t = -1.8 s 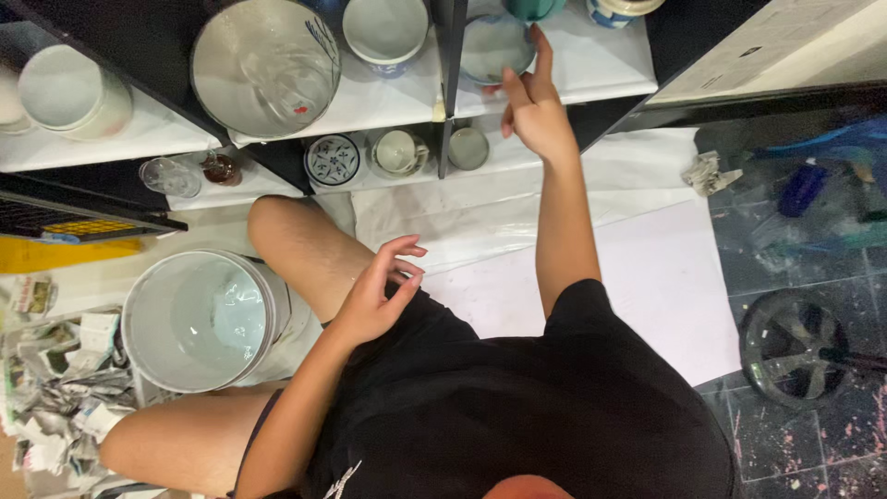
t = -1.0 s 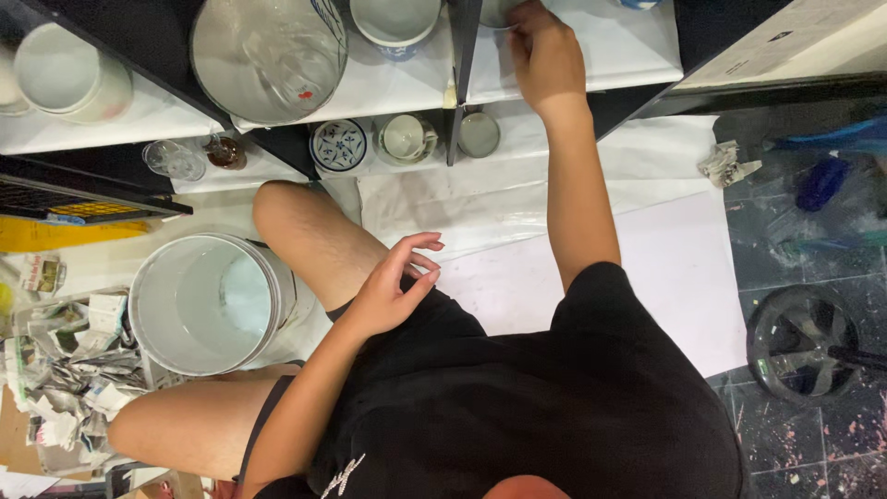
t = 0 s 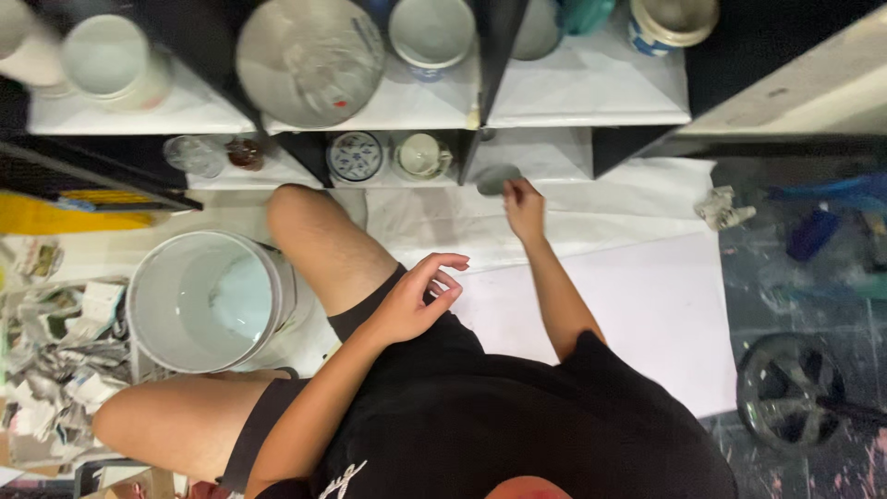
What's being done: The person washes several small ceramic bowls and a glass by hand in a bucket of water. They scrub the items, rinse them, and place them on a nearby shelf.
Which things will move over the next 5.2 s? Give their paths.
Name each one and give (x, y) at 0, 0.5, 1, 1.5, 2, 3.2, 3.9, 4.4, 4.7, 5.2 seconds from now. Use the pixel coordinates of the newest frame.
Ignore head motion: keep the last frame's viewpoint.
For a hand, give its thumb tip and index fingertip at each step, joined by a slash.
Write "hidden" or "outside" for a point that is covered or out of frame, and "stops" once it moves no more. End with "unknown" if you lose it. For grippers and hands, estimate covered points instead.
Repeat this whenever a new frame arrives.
small white ceramic dish with dark rim: (496, 180) (459, 300) (184, 392) (231, 292) (281, 271) (218, 374) (213, 387) (237, 348) (256, 328) (268, 334)
left hand: (456, 292)/(463, 261) (434, 262)/(422, 272) (286, 302)/(287, 299) (262, 311)/(242, 314) (266, 315)/(245, 321) (292, 312)/(279, 318) (282, 306)/(249, 295) (316, 294)/(299, 277) (327, 283)/(322, 276) (319, 277)/(313, 270)
right hand: (505, 184)/(506, 186) (479, 240)/(492, 238) (314, 254)/(299, 243) (295, 226)/(294, 217) (338, 230)/(339, 224) (307, 272)/(310, 268) (279, 276)/(278, 267) (294, 253)/(283, 249) (302, 236)/(299, 224) (328, 258)/(317, 250)

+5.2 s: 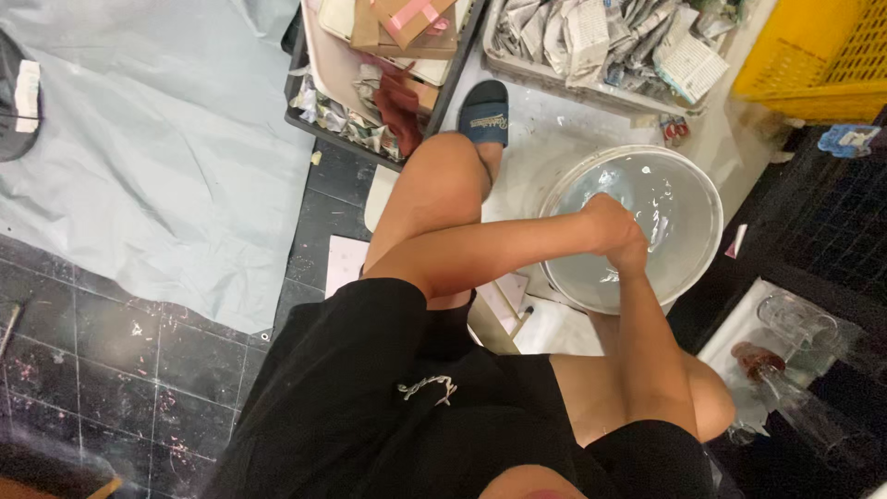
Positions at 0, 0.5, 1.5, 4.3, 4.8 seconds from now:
small white ceramic dish with dark rim: (613, 230) (599, 238) (635, 235) (642, 228) (649, 219)
left hand: (604, 241)/(611, 237) (599, 218)/(606, 211) (626, 229)/(617, 225) unknown
right hand: (595, 225)/(607, 215) (614, 238)/(612, 230) (656, 232)/(647, 238) (652, 243)/(660, 239) (649, 274)/(687, 252)

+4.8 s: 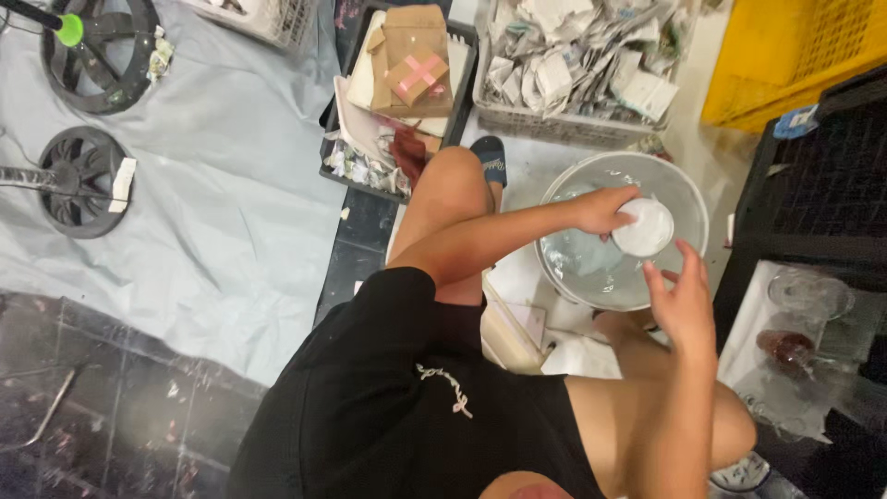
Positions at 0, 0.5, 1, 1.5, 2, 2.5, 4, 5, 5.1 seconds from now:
small white ceramic dish with dark rim: (643, 226) (620, 243) (615, 241) (621, 245) (630, 239) (625, 234) (626, 260) (615, 250) (613, 249)
left hand: (632, 221)/(639, 206) (611, 236)/(625, 223) (606, 234)/(610, 221) (593, 241)/(602, 229) (587, 236)/(603, 227) (598, 235)/(619, 220) (605, 250)/(609, 238) (596, 253)/(601, 229) (598, 255)/(602, 226)
right hand: (649, 270)/(682, 247) (639, 255)/(655, 239) (625, 248)/(641, 249) (633, 257)/(639, 249) (638, 247)/(647, 244) (618, 241)/(630, 236) (636, 267)/(638, 257) (614, 259)/(624, 252) (611, 257)/(624, 250)

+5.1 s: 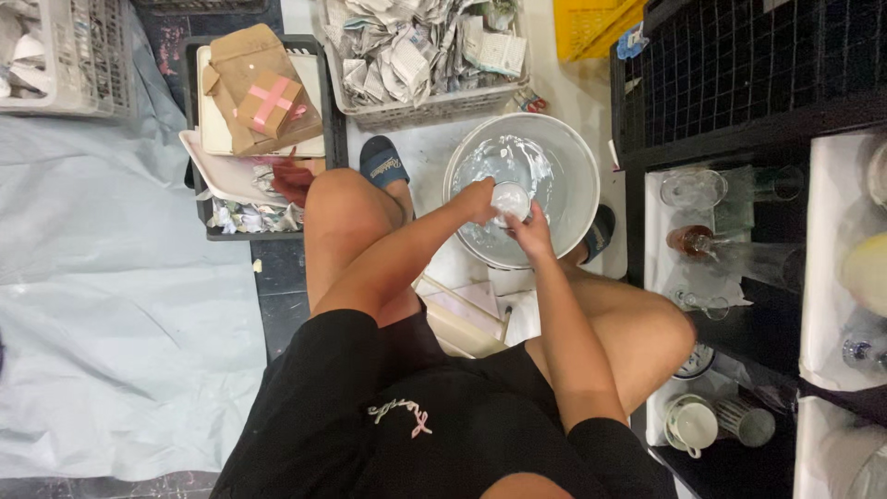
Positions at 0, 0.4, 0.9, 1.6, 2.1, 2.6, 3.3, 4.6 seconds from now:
small white ceramic dish with dark rim: (509, 204) (503, 211) (510, 211) (528, 175) (508, 192) (513, 182) (514, 183) (496, 207)
left hand: (498, 214)/(491, 187) (495, 227)/(490, 197) (496, 214)/(498, 190) (484, 217)/(496, 205) (482, 209)/(490, 200) (490, 178)/(489, 164) (499, 179)/(500, 164) (484, 206)/(487, 190)
right hand: (510, 211)/(519, 200) (505, 216)/(509, 206) (514, 210)/(513, 208) (539, 183)/(541, 168) (514, 193)/(518, 187) (523, 191)/(522, 184) (529, 185)/(527, 181) (504, 215)/(508, 206)

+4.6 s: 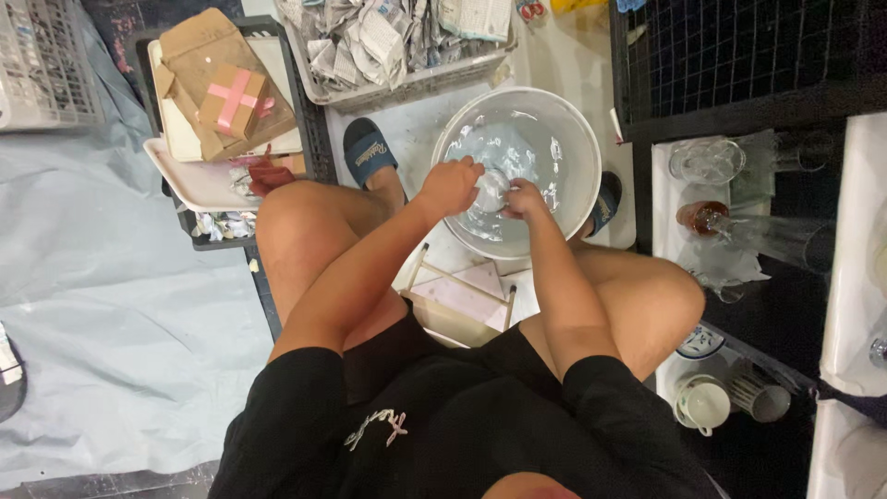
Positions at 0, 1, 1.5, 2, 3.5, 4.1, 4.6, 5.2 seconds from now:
small white ceramic dish with dark rim: (491, 190) (512, 175) (505, 173) (518, 165) (494, 178) (504, 174) (502, 177) (533, 159)
left hand: (475, 195)/(478, 177) (497, 179)/(496, 165) (498, 169)/(495, 152) (498, 188)/(499, 148) (480, 179)/(477, 154) (498, 186)/(496, 156) (498, 186)/(495, 156) (492, 181)/(495, 137)
right hand: (501, 195)/(505, 183) (527, 173)/(527, 168) (515, 173)/(518, 173) (532, 166)/(542, 165) (509, 184)/(505, 172) (515, 181)/(515, 172) (513, 181)/(514, 172) (550, 170)/(552, 162)

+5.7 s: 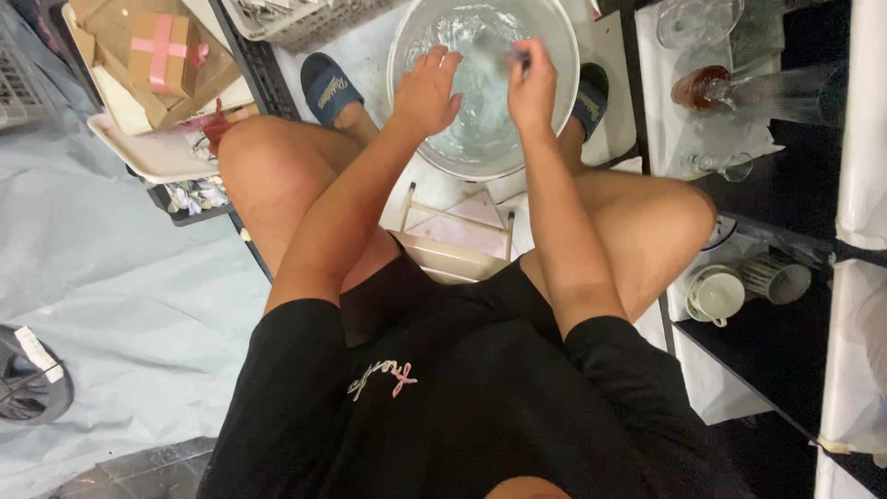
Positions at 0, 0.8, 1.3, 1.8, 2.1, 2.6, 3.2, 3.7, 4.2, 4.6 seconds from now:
small white ceramic dish with dark rim: (496, 51) (512, 84) (694, 205) (793, 445) (810, 355) (790, 309) (769, 264) hidden hidden hidden
clear drinking glass: hidden hidden hidden hidden hidden hidden hidden hidden (664, 313) (679, 279)
left hand: (457, 96)/(458, 54) (493, 68)/(479, 58) (686, 169)/(671, 180) (692, 381)/(714, 369) (670, 397)/(691, 384) (663, 387)/(682, 375) (629, 351)/(656, 343) (592, 298)/(611, 285) (605, 277)/(620, 269) (634, 302)/(685, 244)
right hand: (514, 52)/(519, 47) (525, 68)/(531, 57) (667, 267)/(704, 250) (783, 481)/(771, 469) (808, 373)/(811, 380) (808, 305)/(818, 317) (657, 276)/(674, 285) (649, 220)/(673, 227) (638, 295)/(687, 310) (628, 287)/(700, 260)

